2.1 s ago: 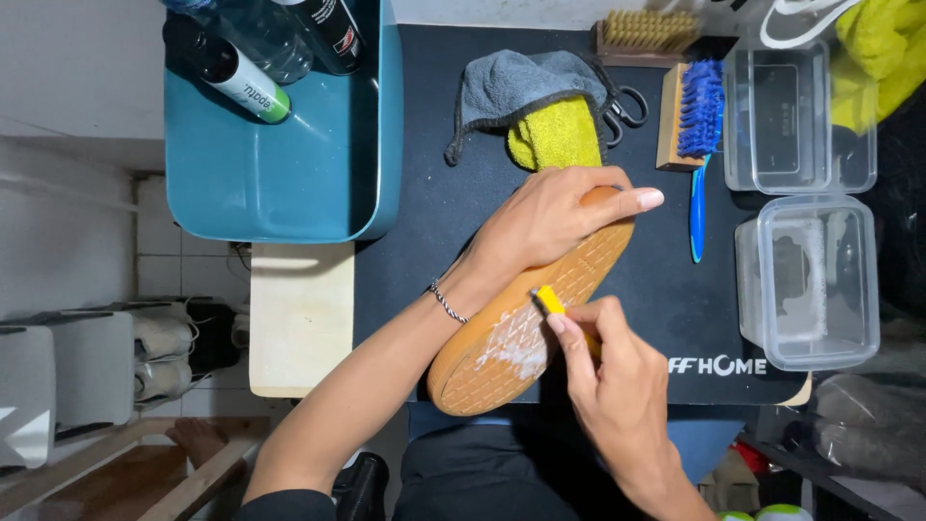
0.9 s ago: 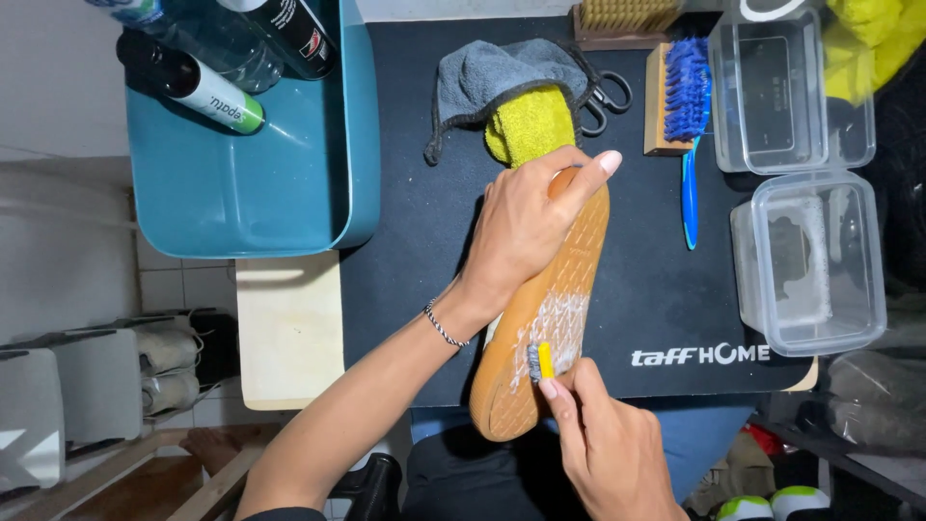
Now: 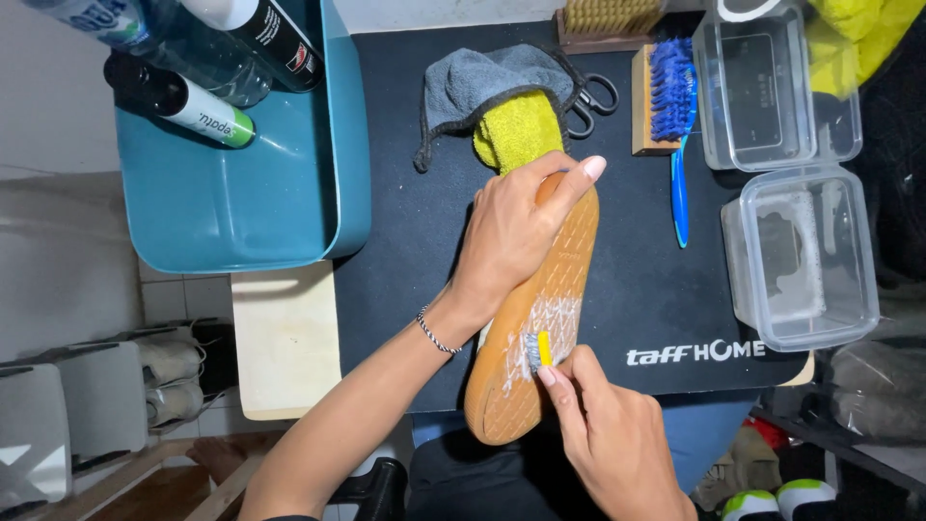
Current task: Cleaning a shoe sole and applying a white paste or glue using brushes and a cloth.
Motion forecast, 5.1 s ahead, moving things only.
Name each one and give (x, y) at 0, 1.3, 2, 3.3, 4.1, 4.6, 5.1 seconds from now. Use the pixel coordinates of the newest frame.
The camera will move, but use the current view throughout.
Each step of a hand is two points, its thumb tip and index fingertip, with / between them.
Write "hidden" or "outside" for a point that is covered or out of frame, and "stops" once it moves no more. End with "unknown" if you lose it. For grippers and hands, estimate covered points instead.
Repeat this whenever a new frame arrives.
shoe with tan rubber sole: (537, 308) (534, 306) (536, 307) (514, 311) (515, 310) (518, 310) (536, 314)
yellow toothbrush: (547, 363) (556, 330) (558, 328) (595, 310) (586, 314) (600, 305) (561, 337)
left hand: (598, 168)/(584, 196) (602, 169)/(588, 200) (606, 171)/(593, 194) (627, 198)/(599, 227) (630, 201)/(598, 226) (626, 193)/(587, 225) (618, 184)/(601, 211)
right hand: (552, 377)/(571, 394) (554, 344)/(579, 359) (556, 340)/(583, 367) (556, 316)/(547, 319) (547, 322)/(546, 324) (570, 306)/(576, 307) (568, 348)/(572, 364)

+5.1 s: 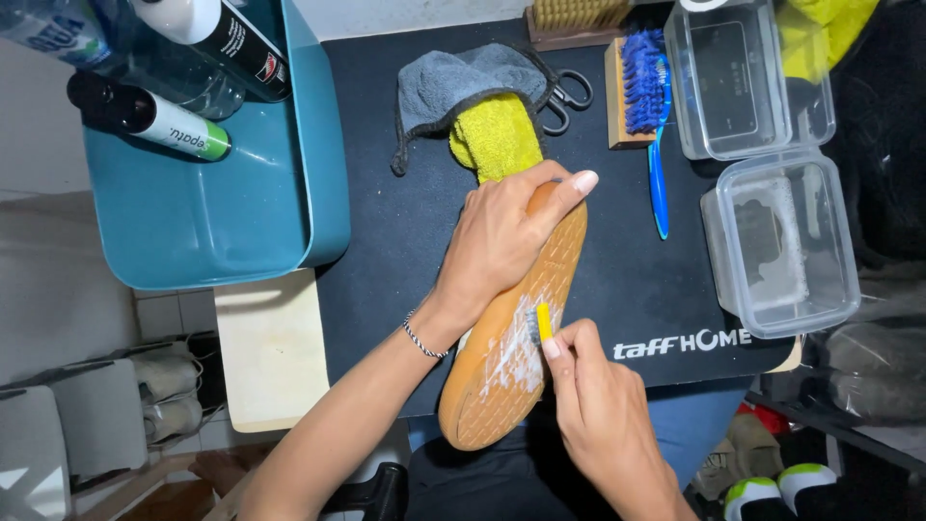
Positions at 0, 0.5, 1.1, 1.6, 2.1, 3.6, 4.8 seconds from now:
yellow toothbrush: (547, 336) (542, 338) (544, 306) (545, 306) (555, 330) (547, 357) (558, 329)
left hand: (589, 181)/(578, 208) (588, 180)/(577, 204) (585, 179)/(570, 203) (592, 189)/(577, 206) (599, 199)/(581, 225) (591, 186)/(566, 222) (592, 188)/(570, 221)
right hand: (554, 346)/(559, 362) (552, 348)/(555, 373) (549, 315)/(558, 345) (548, 316)/(557, 326) (510, 341)/(532, 343) (553, 361)/(572, 384) (557, 337)/(572, 349)

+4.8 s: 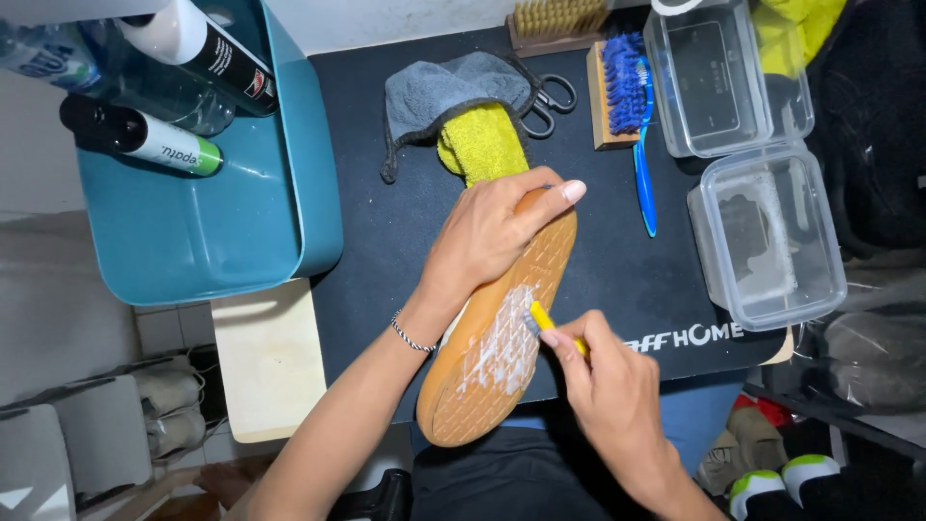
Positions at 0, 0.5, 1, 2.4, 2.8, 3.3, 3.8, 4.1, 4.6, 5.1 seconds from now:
shoe with tan rubber sole: (502, 318) (490, 318) (483, 320) (493, 319) (492, 319) (494, 320) (495, 321) (489, 322) stops
yellow toothbrush: (553, 329) (535, 342) (541, 327) (540, 381) (541, 374) (537, 385) (539, 387) (561, 331) (584, 314) (562, 344)
right hand: (552, 336)/(567, 348) (533, 355)/(540, 355) (540, 337)/(556, 346) (545, 390)/(559, 421) (543, 384)/(563, 410) (537, 399)/(554, 415) (537, 399)/(558, 419) (555, 337)/(562, 338) (554, 326)/(548, 320) (528, 357)/(522, 354)

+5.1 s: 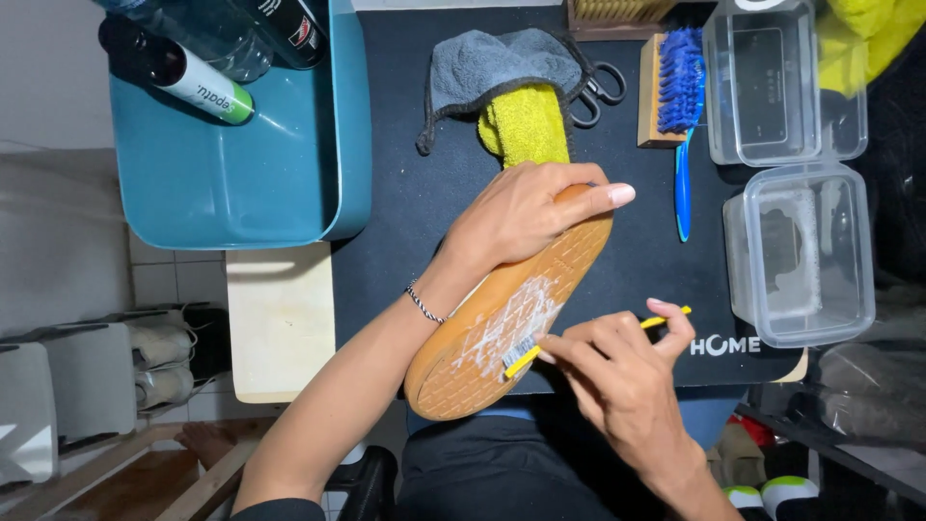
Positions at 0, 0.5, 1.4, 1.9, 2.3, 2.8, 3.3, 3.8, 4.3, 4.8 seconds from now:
yellow toothbrush: (586, 339) (609, 319) (581, 324) (550, 382) (560, 342) (518, 376) (570, 340) (555, 362) (606, 327) (608, 323)
left hand: (625, 192)/(590, 222) (626, 190)/(594, 221) (626, 192)/(594, 224) (625, 190)/(592, 226) (624, 188)/(589, 224) (622, 186)/(588, 223) (624, 184)/(590, 220) (622, 188)/(589, 221) (608, 180)/(605, 216) (612, 182)/(595, 217)
right hand: (549, 347)/(544, 344) (588, 318)/(586, 320) (586, 329)/(587, 335) (539, 387)/(547, 389) (559, 353)/(566, 355) (517, 385)/(537, 399) (569, 348)/(577, 358) (549, 372)/(561, 377) (578, 334)/(572, 321) (605, 326)/(557, 331)

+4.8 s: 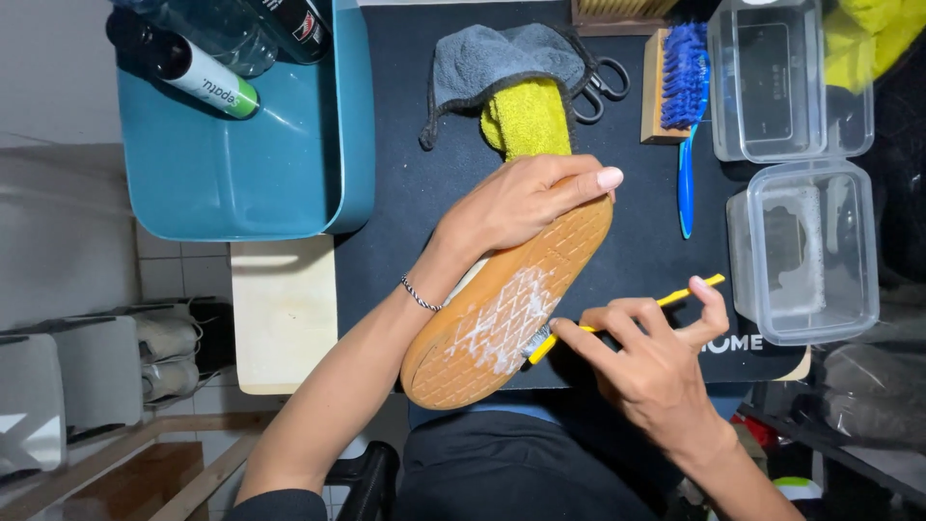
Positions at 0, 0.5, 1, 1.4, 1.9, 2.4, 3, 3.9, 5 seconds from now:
yellow toothbrush: (611, 318) (596, 343) (591, 328) (596, 325) (605, 308) (616, 294) (607, 291) (591, 326) (552, 292)
left hand: (615, 176)/(598, 212) (616, 176)/(599, 214) (620, 179)/(595, 214) (620, 178)/(594, 215) (620, 178)/(597, 213) (622, 178)/(575, 211) (620, 181)/(580, 214) (618, 182)/(572, 212) (619, 184)/(564, 208)
right hand: (607, 321)/(559, 325) (585, 361)/(534, 358) (569, 343)/(536, 348) (589, 336)/(537, 343) (592, 321)/(546, 322) (570, 306)/(564, 303) (554, 294)/(555, 292) (548, 327)/(525, 321) (513, 318)/(497, 330)

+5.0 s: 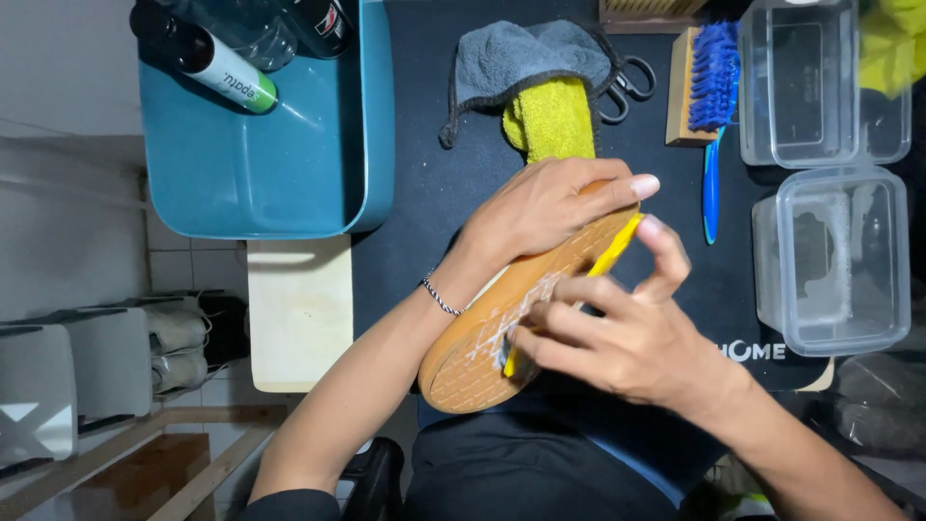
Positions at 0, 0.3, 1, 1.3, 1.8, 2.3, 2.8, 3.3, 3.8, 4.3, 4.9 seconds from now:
shoe with tan rubber sole: (525, 298) (526, 298) (532, 299) (536, 299) (540, 298) stops
yellow toothbrush: (579, 294) (587, 292) (575, 349) (596, 340) (601, 329) (535, 372) (572, 323) (534, 363) (575, 349) (591, 356) (590, 346)
left hand: (652, 183)/(591, 207) (651, 182)/(589, 203) (652, 178)/(591, 208) (658, 180)/(600, 212) (657, 179)/(606, 214) (658, 164)/(622, 206) (658, 168)/(617, 208) (654, 167)/(621, 206) (661, 170)/(618, 213) (655, 176)/(625, 210) (653, 170)/(619, 210)
right hand: (538, 320)/(520, 332) (550, 318)/(527, 330) (540, 347)/(546, 337) (581, 342)/(585, 340) (597, 332)/(605, 333) (518, 377)/(528, 382) (565, 325)/(579, 331) (528, 368)/(530, 370) (572, 351)/(579, 355) (590, 358)/(595, 366) (589, 347)/(596, 362)

